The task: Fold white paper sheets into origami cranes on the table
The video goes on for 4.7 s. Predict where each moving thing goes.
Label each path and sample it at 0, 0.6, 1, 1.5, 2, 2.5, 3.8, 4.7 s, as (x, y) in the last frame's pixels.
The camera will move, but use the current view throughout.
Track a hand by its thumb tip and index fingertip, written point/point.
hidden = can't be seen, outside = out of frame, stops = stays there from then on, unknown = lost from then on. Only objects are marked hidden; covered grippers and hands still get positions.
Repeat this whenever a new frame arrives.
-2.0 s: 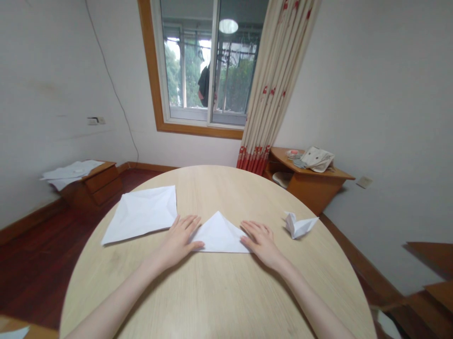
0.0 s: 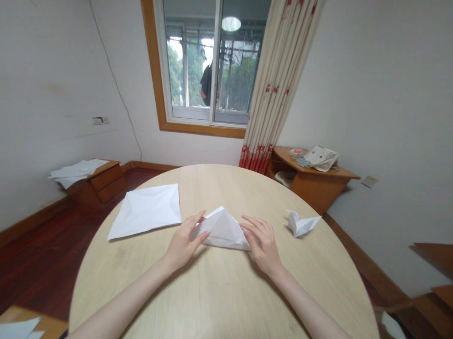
white square paper sheet: (222, 231) (222, 234) (221, 244) (219, 253) (220, 254) (220, 251) (220, 243) (222, 237)
left hand: (206, 231)/(206, 212) (201, 223)/(207, 215) (207, 228)/(211, 225) (211, 244)/(213, 232) (212, 256)/(215, 234) (215, 260)/(215, 236) (208, 248)/(217, 243) (220, 270)/(217, 265)
right hand: (246, 231)/(238, 227) (242, 233)/(239, 241) (234, 242)/(230, 235) (229, 255)/(226, 235) (229, 258)/(227, 235) (231, 254)/(229, 235) (236, 259)/(227, 246) (240, 297)/(226, 256)

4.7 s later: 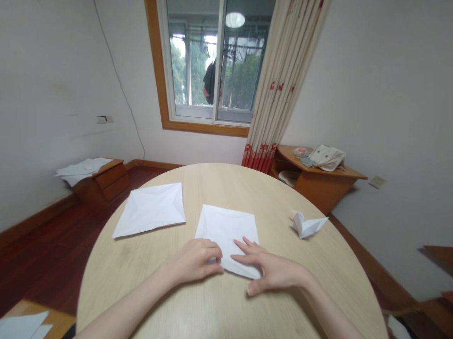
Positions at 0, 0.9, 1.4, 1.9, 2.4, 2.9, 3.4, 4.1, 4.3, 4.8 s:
left hand: (225, 271)/(221, 265) (221, 256)/(219, 258) (220, 254)/(218, 256) (220, 257)/(221, 255) (219, 260)/(222, 252) (219, 262)/(228, 256) (222, 266)/(230, 259) (225, 268)/(232, 254) (224, 269)/(231, 254) (223, 270)/(229, 251)
right hand: (246, 299)/(230, 257) (250, 266)/(241, 256) (249, 244)/(256, 250) (250, 233)/(255, 240) (249, 231)/(249, 227) (248, 231)/(248, 225) (248, 230)/(243, 223) (236, 243)/(231, 225) stops

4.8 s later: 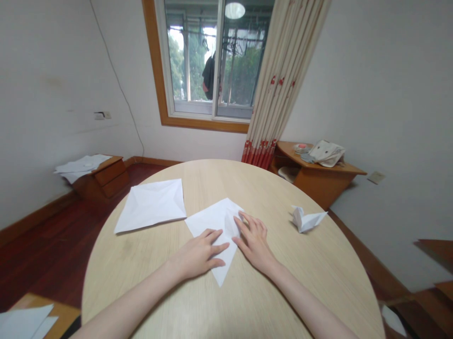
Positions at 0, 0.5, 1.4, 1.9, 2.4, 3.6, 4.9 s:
right hand: (237, 235)/(233, 219) (236, 234)/(234, 218) (239, 236)/(242, 242) (237, 242)/(240, 248) (237, 254)/(240, 260) (233, 284)/(239, 285) (240, 237)/(230, 229)

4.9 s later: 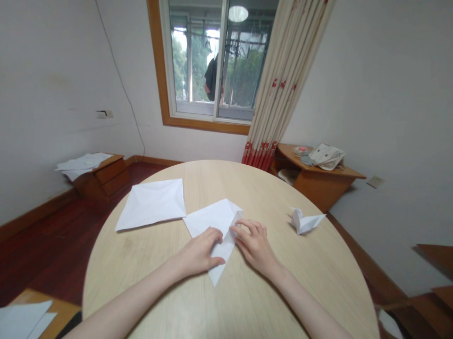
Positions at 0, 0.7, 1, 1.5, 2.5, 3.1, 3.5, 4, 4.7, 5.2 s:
white square paper sheet: (217, 232) (220, 230) (221, 229) (223, 228) (230, 230) stops
left hand: (222, 261)/(223, 244) (230, 275)/(233, 248) (225, 303)/(234, 251) (218, 258)/(229, 247) (220, 236)/(220, 219) (218, 242)/(218, 210) (217, 244)/(216, 209) (217, 244)/(213, 208) (217, 245)/(215, 210) (217, 244)/(216, 211)
right hand: (239, 237)/(230, 229) (248, 234)/(242, 239) (250, 235)/(248, 242) (251, 241)/(251, 248) (244, 246)/(242, 251) (234, 248)/(232, 250) (231, 249)/(231, 248) (228, 246)/(232, 249) (231, 244)/(231, 246) (231, 243)/(230, 246)

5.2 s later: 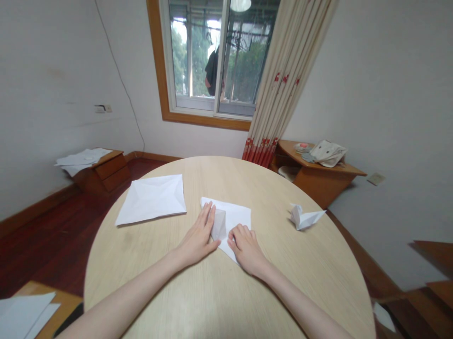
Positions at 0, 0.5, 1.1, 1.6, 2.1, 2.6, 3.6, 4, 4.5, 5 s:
left hand: (217, 239)/(216, 206) (218, 237)/(212, 202) (219, 237)/(213, 202) (219, 238)/(213, 202) (219, 238)/(213, 203) (218, 237)/(212, 203) (219, 236)/(213, 202) (218, 236)/(224, 211) (215, 236)/(230, 218) (216, 232)/(219, 222)
right hand: (230, 239)/(230, 241) (225, 243)/(229, 246) (219, 243)/(225, 247) (225, 251)/(231, 257) (231, 261)/(240, 267) (238, 270)/(245, 274) (237, 273)/(246, 273) (230, 247)/(231, 245) (228, 248)/(222, 231) (228, 247)/(222, 231)

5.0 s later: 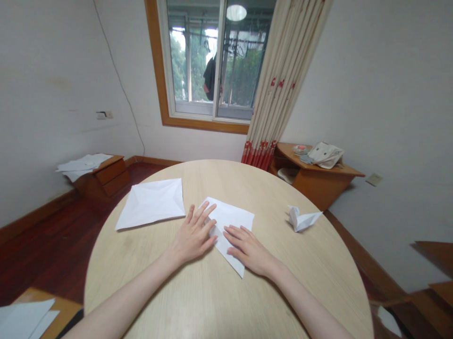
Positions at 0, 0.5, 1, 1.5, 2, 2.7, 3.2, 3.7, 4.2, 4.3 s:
white square paper sheet: (229, 229) (225, 228) (226, 227) (227, 227) (229, 225) (231, 225) (236, 225) stops
left hand: (215, 235)/(218, 224) (216, 232)/(212, 235) (217, 242)/(217, 243) (223, 254)/(226, 248) (227, 263)/(220, 244) (225, 258)/(219, 247) (222, 247)/(215, 246) (222, 242)/(214, 245) (223, 245)/(223, 246) (222, 245)/(224, 245)
right hand: (227, 250)/(221, 233) (230, 246)/(221, 235) (239, 244)/(225, 235) (236, 246)/(228, 233) (237, 251)/(231, 238) (233, 272)/(231, 242) (256, 264)/(237, 245) (258, 248)/(249, 250) (251, 233)/(254, 230) (250, 230)/(253, 223)

